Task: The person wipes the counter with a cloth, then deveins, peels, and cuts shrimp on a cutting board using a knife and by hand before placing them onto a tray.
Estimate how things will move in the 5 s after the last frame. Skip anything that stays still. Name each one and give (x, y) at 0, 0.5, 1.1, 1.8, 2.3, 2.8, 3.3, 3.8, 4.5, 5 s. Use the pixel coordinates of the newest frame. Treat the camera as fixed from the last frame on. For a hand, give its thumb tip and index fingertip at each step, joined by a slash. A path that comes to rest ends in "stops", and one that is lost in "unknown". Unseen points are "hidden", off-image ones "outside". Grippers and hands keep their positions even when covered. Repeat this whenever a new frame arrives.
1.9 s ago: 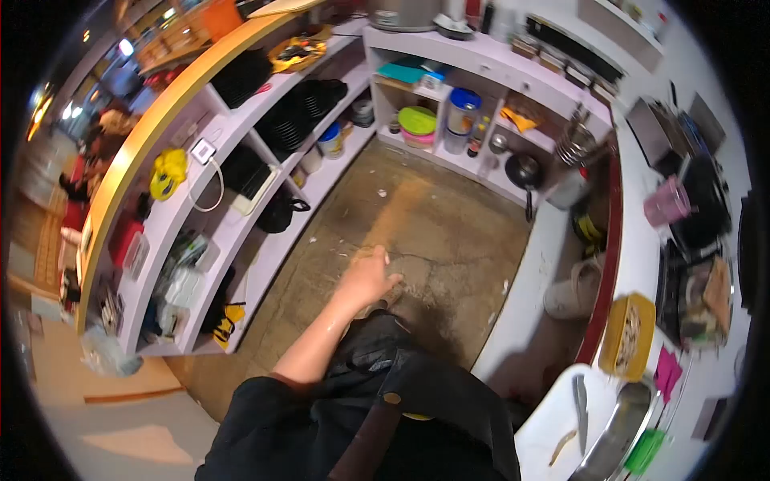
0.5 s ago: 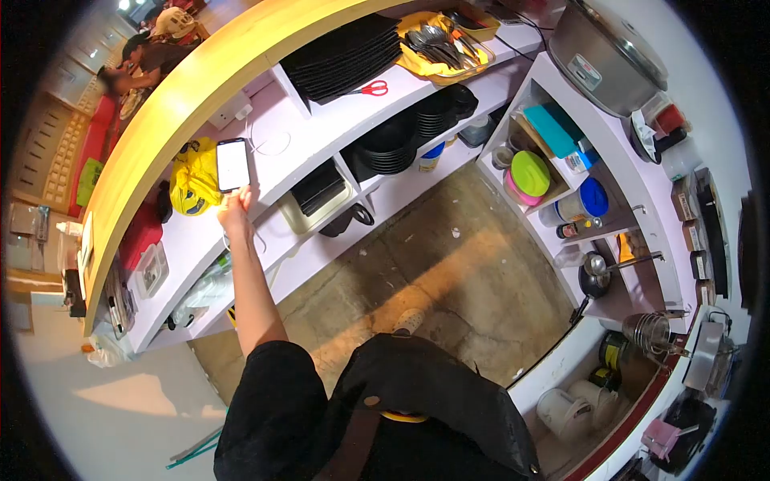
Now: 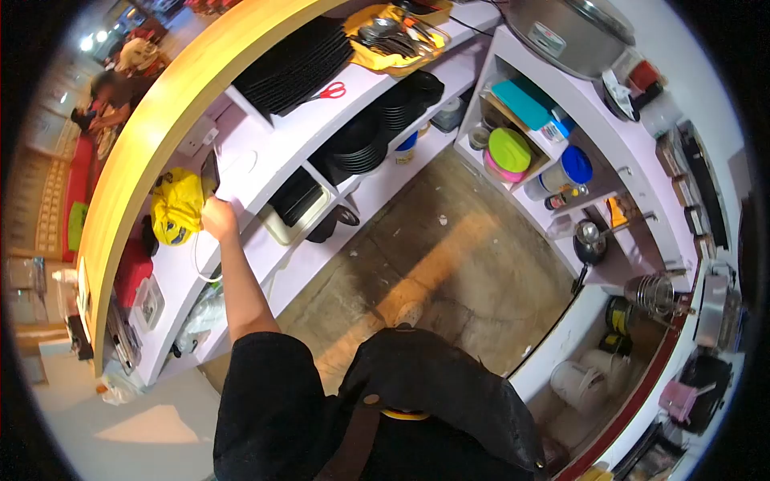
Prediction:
pink cloth: outside outside outside outside outside (643, 416) (658, 375) (630, 425) (591, 479) outside
yellow tub of shrimp: (596, 474) (596, 474) (596, 474) (596, 474) (596, 474) (596, 474) (596, 474) (596, 474) outside outside
left hand: (217, 199)/(217, 204) (322, 204)/(309, 186) outside outside outside (644, 426)/(651, 419) (653, 391)/(665, 378) (620, 437)/(635, 435) outside outside

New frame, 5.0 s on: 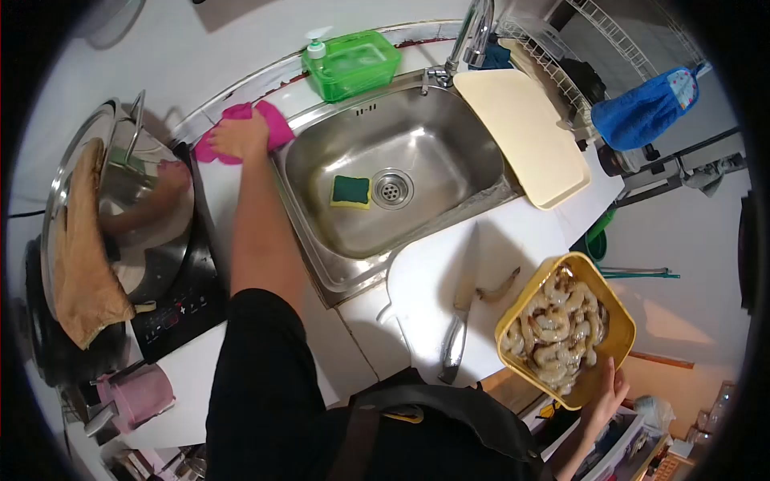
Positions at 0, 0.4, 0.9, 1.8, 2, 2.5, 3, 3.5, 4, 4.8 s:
pink cloth: (247, 130) (239, 141) (234, 148) stops
yellow tub of shrimp: (565, 331) (500, 307) (323, 312) (291, 309) stops
steel kitchen knife: (462, 307) (462, 307) (462, 307) (462, 307) (462, 307) (462, 307) (462, 307) (462, 307) (462, 307) (383, 265)
raw shrimp: (498, 290) (498, 290) (498, 290) (497, 290) (487, 291) (488, 301) (508, 286) (510, 302) (508, 310) (506, 311)
raw shrimp: hidden hidden hidden (407, 300) (447, 300) stops
raw shrimp: hidden hidden hidden hidden hidden hidden hidden hidden (460, 288) (499, 274)
left hand: (264, 107)/(227, 121) (255, 122)/(221, 121) (303, 321)/(299, 310) (415, 322)/(406, 314) (446, 309)/(436, 305) (344, 334)/(309, 333) (458, 350)/(437, 356) (325, 313)/(313, 299) (475, 299)/(454, 292) (493, 364)/(482, 331)
right hand: (612, 358)/(602, 363) (563, 321)/(556, 327) (369, 291)/(382, 304) (530, 292)/(526, 284) (512, 299)/(509, 290) (510, 305)/(510, 301) (526, 295)/(526, 290) (530, 307)/(529, 303) (529, 312)/(528, 311) (526, 314)/(526, 315)

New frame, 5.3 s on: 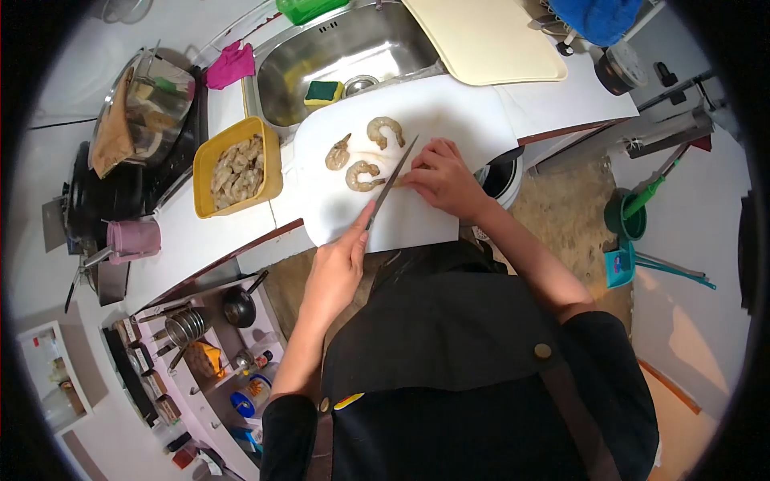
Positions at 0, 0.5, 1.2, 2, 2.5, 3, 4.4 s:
steel kitchen knife: (384, 196) (381, 204) (389, 195) (389, 189) (371, 203) (312, 197) (315, 159)
left hand: (363, 235)/(369, 204) (357, 243)/(364, 212) (362, 226)/(375, 196) (364, 213)/(376, 187) (348, 224)/(363, 198) (308, 231)/(308, 203) (400, 192)/(399, 181)
right hand: (415, 185)/(408, 181) (417, 185)/(410, 182) (421, 185)/(412, 182) (426, 179)/(418, 174) (426, 178)/(419, 176) (423, 177)/(420, 168) (415, 182)/(413, 177)

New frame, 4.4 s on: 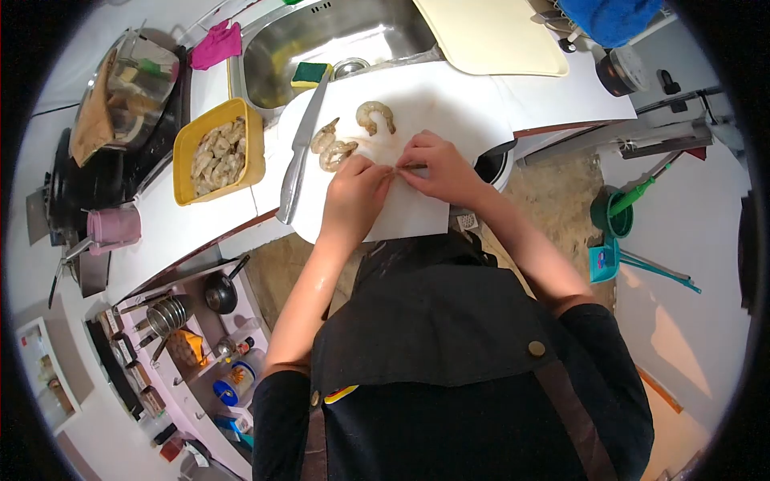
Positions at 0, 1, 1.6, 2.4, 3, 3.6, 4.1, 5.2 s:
raw shrimp: (398, 170) (395, 167) (376, 177) (363, 175) (377, 172) (366, 176) (378, 174) (402, 165)
left hand: (389, 181)/(389, 170) (383, 170)/(382, 163) (369, 182)/(370, 176) (350, 184)/(350, 176) (338, 183)/(339, 179) (345, 180)/(350, 173) (370, 173)/(373, 171) (397, 165)/(397, 164)
right hand: (405, 172)/(403, 166) (401, 170)/(401, 163) (382, 181)/(381, 177) (362, 180)/(361, 177) (352, 183)/(352, 182) (375, 172)/(372, 169) (382, 174)/(382, 170) (413, 169)/(409, 162)

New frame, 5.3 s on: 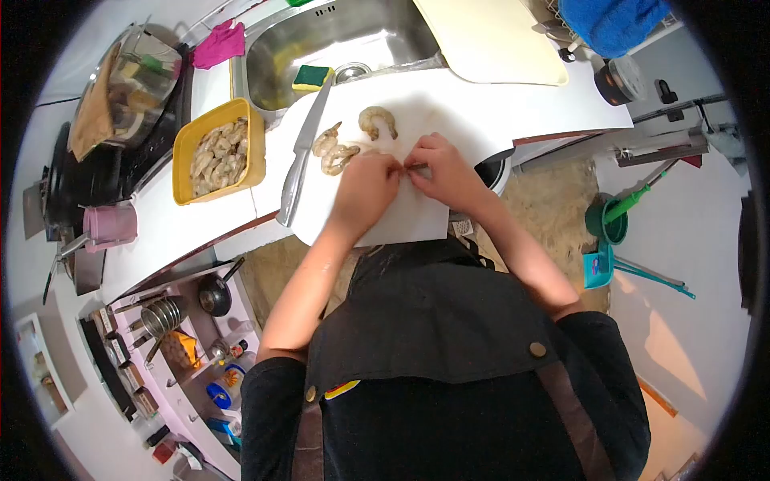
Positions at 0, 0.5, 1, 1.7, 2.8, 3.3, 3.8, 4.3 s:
raw shrimp: (403, 170) (379, 177) (385, 173) (374, 177) (337, 135) (503, 60) (494, 69) (494, 69)
left hand: (391, 168)/(391, 166) (346, 191)/(345, 183) (333, 191)/(331, 190) (368, 177)/(370, 173) (313, 149)/(338, 141) (477, 58)/(473, 61) (349, 119)/(343, 100) (301, 197)/(290, 157)
right hand: (412, 173)/(409, 165) (354, 189)/(352, 188) (344, 189)/(342, 188) (381, 179)/(378, 176) (352, 120)/(342, 113) (531, 64)/(527, 59) (465, 71)/(465, 66) (388, 117)/(377, 108)

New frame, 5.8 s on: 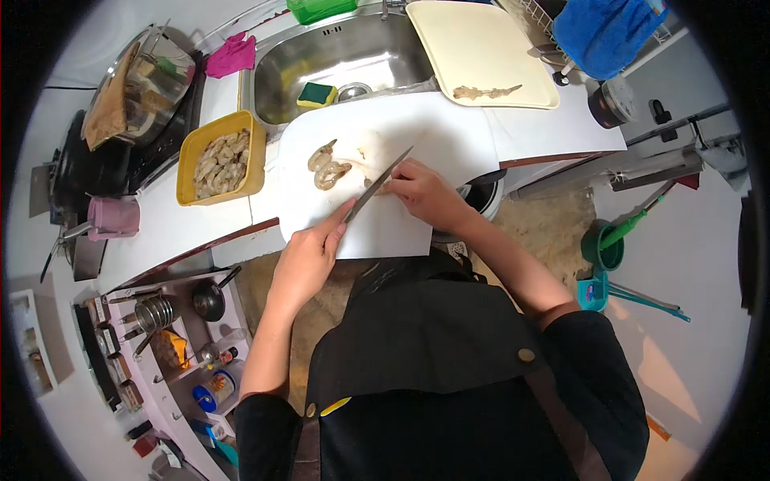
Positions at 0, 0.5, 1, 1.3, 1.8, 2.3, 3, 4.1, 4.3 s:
steel kitchen knife: (363, 201) (353, 218) (365, 198) (363, 199) (344, 229) (359, 204) (310, 150) (308, 164) (310, 147)
raw shrimp: (383, 186) (376, 187) (377, 186) (377, 186) (376, 184) (374, 183) (348, 171) (377, 187) (379, 186)
left hand: (342, 226)/(351, 201) (333, 251)/(338, 226) (339, 227)/(347, 201) (340, 228)/(349, 202) (326, 252)/(330, 227) (343, 224)/(348, 201) (304, 178)/(304, 153) (301, 196)/(296, 174) (303, 169)/(301, 148)
right hand: (399, 192)/(392, 191) (395, 189)/(387, 188) (394, 189)/(388, 186) (392, 188)/(386, 185) (393, 185)/(392, 181) (392, 185)/(392, 182) (367, 166)/(363, 162) (402, 189)/(403, 184) (408, 182)/(408, 180)

